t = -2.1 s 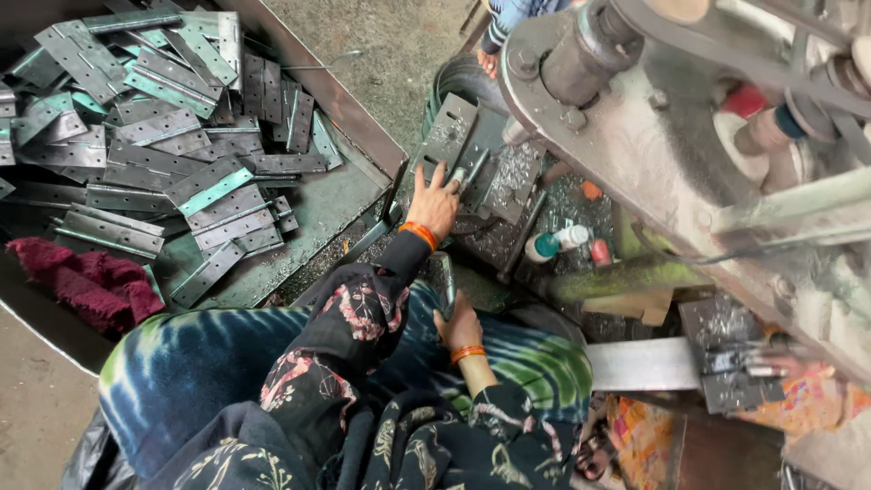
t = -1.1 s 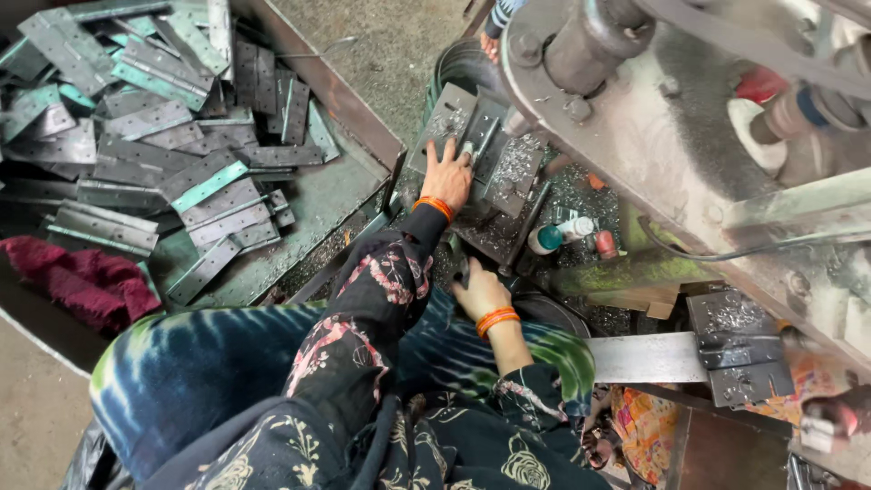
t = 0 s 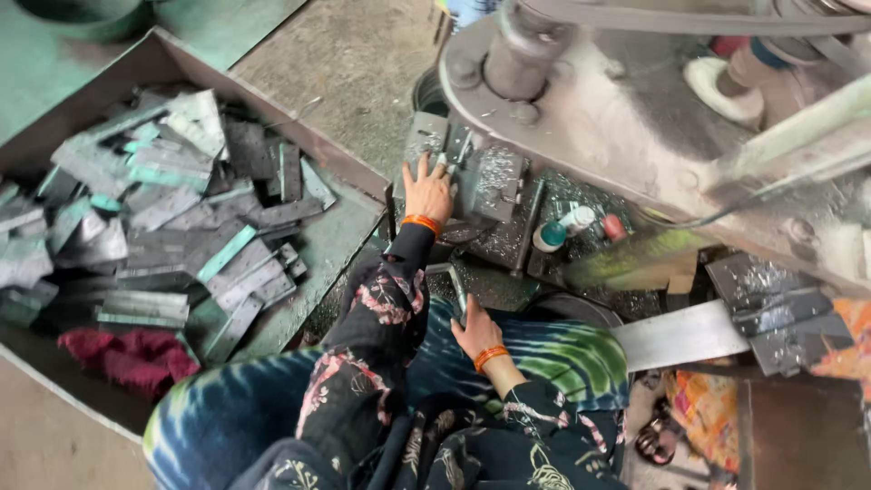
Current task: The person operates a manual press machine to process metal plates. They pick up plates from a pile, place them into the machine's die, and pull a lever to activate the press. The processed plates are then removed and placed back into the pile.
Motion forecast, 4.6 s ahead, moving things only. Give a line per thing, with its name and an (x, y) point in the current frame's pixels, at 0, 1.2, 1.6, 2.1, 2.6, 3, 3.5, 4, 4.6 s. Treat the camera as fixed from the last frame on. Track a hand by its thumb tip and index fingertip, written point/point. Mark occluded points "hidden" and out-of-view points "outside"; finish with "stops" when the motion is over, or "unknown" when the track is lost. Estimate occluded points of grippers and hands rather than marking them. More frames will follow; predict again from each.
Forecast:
bent metal lever handle: (457, 287) (443, 276) (447, 277) (449, 278) (447, 280) (443, 282) (442, 297) (443, 283) (445, 281)
steel hinge plate: hidden (278, 279) (282, 263) (331, 224) (445, 164) (441, 165) (443, 162) (440, 162) (441, 176)
left hand: (455, 184)/(448, 172) (317, 265)/(319, 253) (305, 275)/(305, 258) (326, 239)/(312, 207) (424, 190)/(423, 170) (435, 248)/(431, 217) (430, 228)/(436, 204) (431, 211)/(430, 201) (439, 216)/(434, 214)
right hand: (453, 320)/(471, 293) (445, 306)/(460, 279) (448, 307)/(462, 283) (447, 308)/(464, 275) (446, 312)/(464, 277) (443, 315)/(460, 281) (438, 330)/(457, 294) (446, 318)/(459, 285) (447, 313)/(460, 280)

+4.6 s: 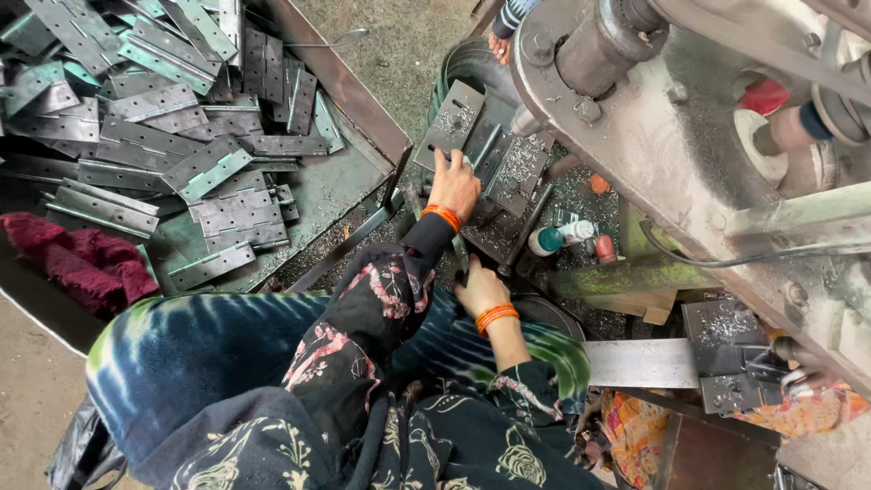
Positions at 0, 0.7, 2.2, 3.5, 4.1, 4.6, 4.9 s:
bent metal lever handle: (460, 253) (459, 257) (451, 279) (468, 253) (468, 253) (457, 255) (448, 263)
steel hinge plate: (485, 147) (483, 145) (499, 123) (488, 201) (480, 175) (480, 154) (475, 148)
left hand: (471, 187)/(466, 183) (483, 183)/(473, 184) (485, 157)/(481, 147) (468, 182)/(467, 173) (443, 190)/(455, 158) (457, 189)/(461, 177) (456, 188)/(456, 178)
right hand: (454, 284)/(473, 256) (451, 291)/(472, 261) (439, 298)/(464, 274) (484, 243)/(498, 225) (477, 212)/(482, 191) (449, 290)/(469, 264) (437, 294)/(459, 273)

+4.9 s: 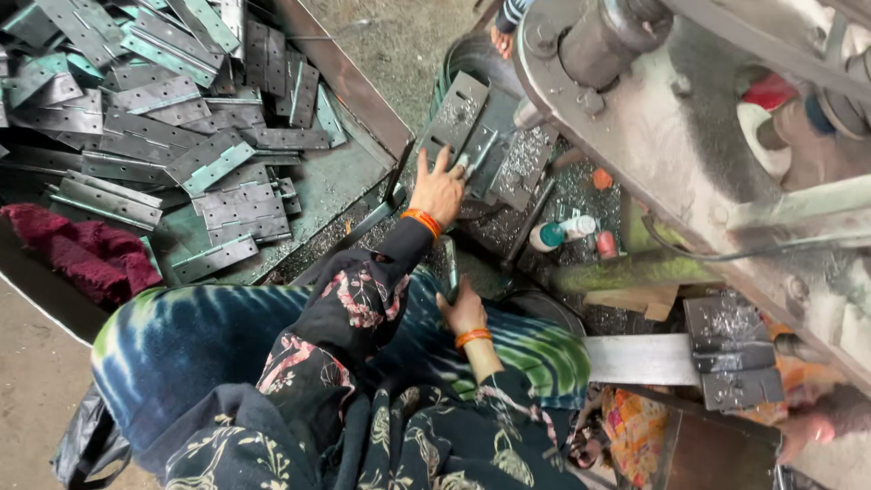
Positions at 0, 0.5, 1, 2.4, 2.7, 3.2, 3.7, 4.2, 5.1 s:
bent metal lever handle: (450, 268) (449, 275) (452, 275) (454, 273) (474, 259) (468, 257) stops
steel hinge plate: (480, 155) (486, 150) (493, 144) (505, 124) (505, 124) (505, 124) (505, 124) (505, 124) hidden
steel hinge plate: (242, 212) (242, 212) (242, 212) (242, 212) (242, 212) (247, 210) (271, 201) (303, 213) (516, 149)
left hand: (460, 195)/(460, 185) (468, 181)/(467, 173) (476, 185)/(476, 171) (476, 175)/(474, 157) (366, 176)/(365, 158) (264, 210)/(226, 207) (281, 222)/(234, 213) (309, 213)/(271, 201) (465, 208)/(484, 191)
right hand: (438, 300)/(461, 278) (440, 296)/(463, 275) (442, 301)/(466, 276) (443, 301)/(469, 277) (467, 288)/(488, 265) (460, 283)/(480, 260) (458, 283)/(478, 259) (456, 286)/(479, 259) (456, 290)/(481, 261)

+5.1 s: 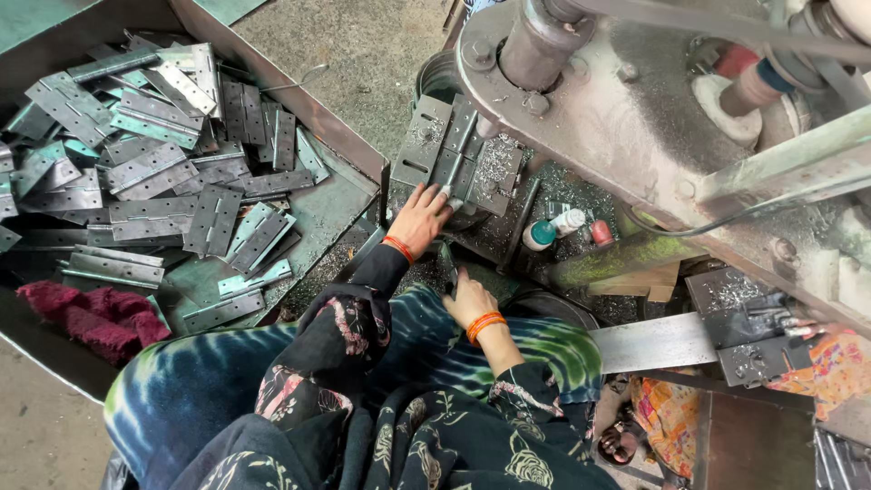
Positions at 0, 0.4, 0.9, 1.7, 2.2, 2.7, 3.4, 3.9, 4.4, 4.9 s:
bent metal lever handle: (448, 265) (446, 269) (449, 269) (437, 284) (445, 268) (442, 276) (449, 260) (447, 263) (447, 263) (439, 284)
steel hinge plate: (460, 157) (458, 145) (455, 141) (453, 141) (456, 138) (456, 139) (449, 192) (472, 187) (448, 179) (448, 167)
left hand: (438, 219)/(453, 199) (437, 201)/(436, 198) (442, 200)/(439, 190) (450, 174)/(448, 164) (453, 172)/(452, 158) (450, 176)/(445, 162) (438, 216)/(436, 207) (430, 175)/(431, 160) (433, 215)/(434, 201) (434, 204)/(432, 196)
right hand: (443, 299)/(464, 267) (443, 304)/(464, 271) (447, 295)/(463, 267) (433, 312)/(451, 281) (448, 297)/(462, 269) (439, 303)/(458, 283) (446, 283)/(463, 264) (505, 201)/(508, 197) (448, 225)/(450, 206) (432, 309)/(449, 289)

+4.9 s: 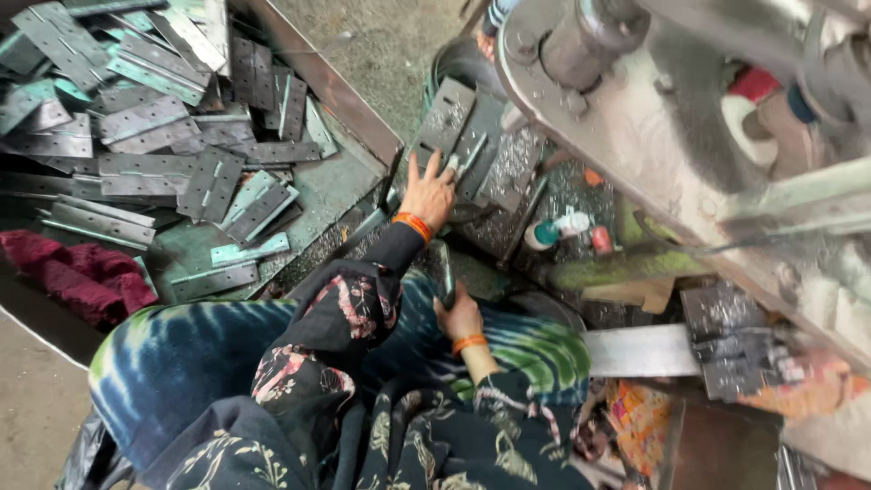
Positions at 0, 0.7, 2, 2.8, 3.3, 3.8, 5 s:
bent metal lever handle: (445, 275) (447, 274) (447, 269) (456, 256) (462, 254) (458, 256) (445, 263)
steel hinge plate: (470, 158) (476, 144) (490, 119) (490, 119) (490, 119) hidden hidden
steel hinge plate: (210, 185) (210, 185) (210, 185) (206, 186) (379, 173) (486, 144) (468, 141)
left hand: (449, 194)/(448, 185) (456, 178)/(457, 165) (464, 173)/(457, 157) (216, 207)/(156, 202) (356, 170)/(368, 156) (443, 202)/(454, 184) (452, 178)/(451, 169)
right hand: (435, 299)/(453, 280) (436, 302)/(463, 274) (436, 297)/(461, 273) (449, 284)/(468, 258) (454, 284)/(474, 257) (450, 285)/(472, 256) (436, 293)/(456, 271)

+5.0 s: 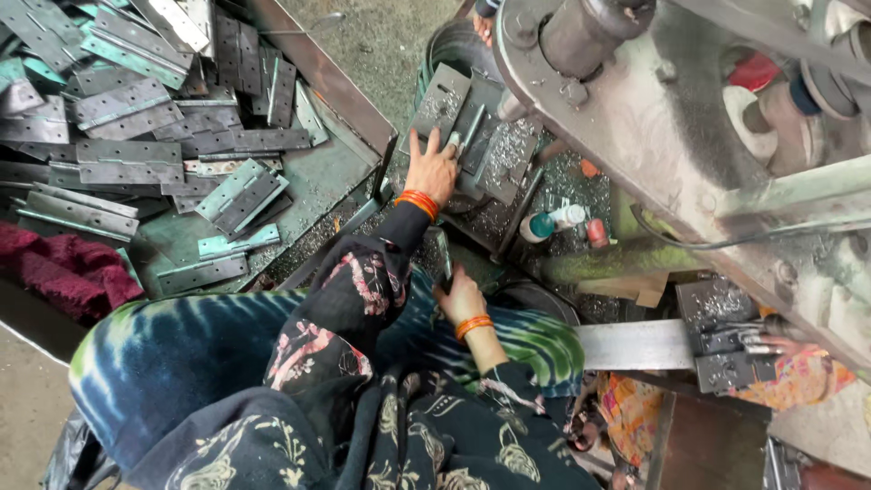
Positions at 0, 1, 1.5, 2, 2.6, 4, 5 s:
steel hinge plate: (470, 133) (472, 133) (478, 129) (483, 120) (485, 119) (464, 171) (469, 162)
left hand: (452, 171)/(451, 161) (454, 178)/(453, 169) (466, 166)/(462, 161) (469, 157)/(467, 148) (468, 147)/(467, 136) (445, 197)/(449, 181) (448, 200)/(450, 175)
right hand: (435, 287)/(454, 264) (432, 293)/(460, 262) (448, 278)/(465, 251) (446, 280)/(463, 255) (438, 295)/(461, 265) (445, 272)/(464, 248) (460, 207)/(463, 186)

